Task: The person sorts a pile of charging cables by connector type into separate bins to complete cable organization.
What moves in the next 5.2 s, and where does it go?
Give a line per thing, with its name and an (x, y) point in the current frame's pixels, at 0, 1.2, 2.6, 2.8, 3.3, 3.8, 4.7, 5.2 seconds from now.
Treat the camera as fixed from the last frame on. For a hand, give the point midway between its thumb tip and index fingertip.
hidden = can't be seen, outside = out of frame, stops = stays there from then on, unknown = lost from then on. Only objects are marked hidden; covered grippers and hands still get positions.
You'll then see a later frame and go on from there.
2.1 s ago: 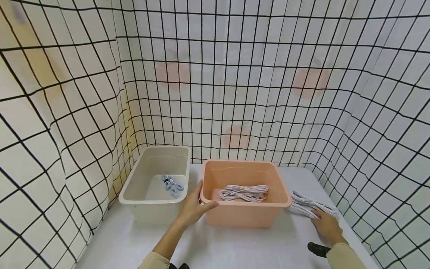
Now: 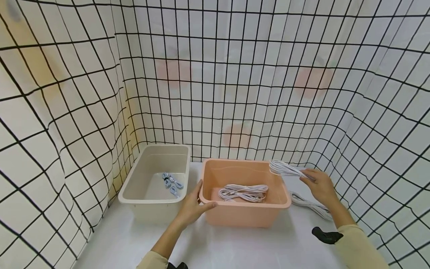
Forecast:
coiled white charging cable: (292, 171) (247, 166) (245, 191) stops
coiled white charging cable: (312, 205) (312, 205) (312, 205) (312, 205) (312, 205) (312, 205) (309, 198) (304, 199)
right hand: (303, 175) (260, 167) (275, 167) (288, 169) (302, 175) (308, 179) (317, 200) (316, 206)

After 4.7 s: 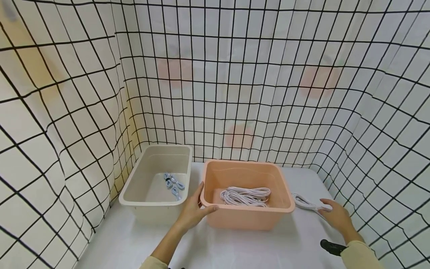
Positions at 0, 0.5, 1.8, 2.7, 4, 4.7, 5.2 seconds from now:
coiled white charging cable: (314, 205) (309, 205) (314, 203) (316, 185) (269, 173) (235, 172) (233, 194)
right hand: (322, 204) (321, 209) (329, 205) (330, 189) (284, 173) (254, 166) (260, 168)

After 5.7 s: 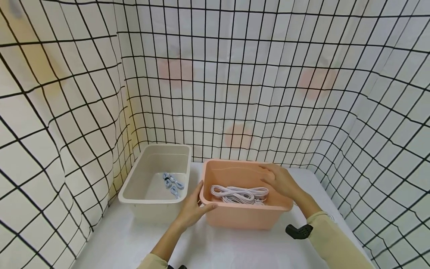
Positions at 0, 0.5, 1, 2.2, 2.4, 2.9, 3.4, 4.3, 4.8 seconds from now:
coiled white charging cable: (312, 207) (312, 207) (312, 207) (312, 207) (312, 207) (306, 205) (307, 205) (314, 191) (312, 180)
right hand: (262, 170) (274, 172) (290, 174) (319, 202) (319, 208) (320, 214) (323, 213) (329, 196) (329, 186)

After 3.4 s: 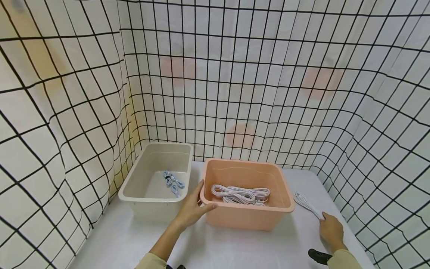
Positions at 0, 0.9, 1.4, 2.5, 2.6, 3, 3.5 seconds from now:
coiled white charging cable: (310, 208) (318, 193) (315, 182) (280, 170) (275, 169) (259, 168) (247, 186)
right hand: (326, 215) (332, 199) (332, 189) (296, 171) (292, 170) (277, 168) (264, 167)

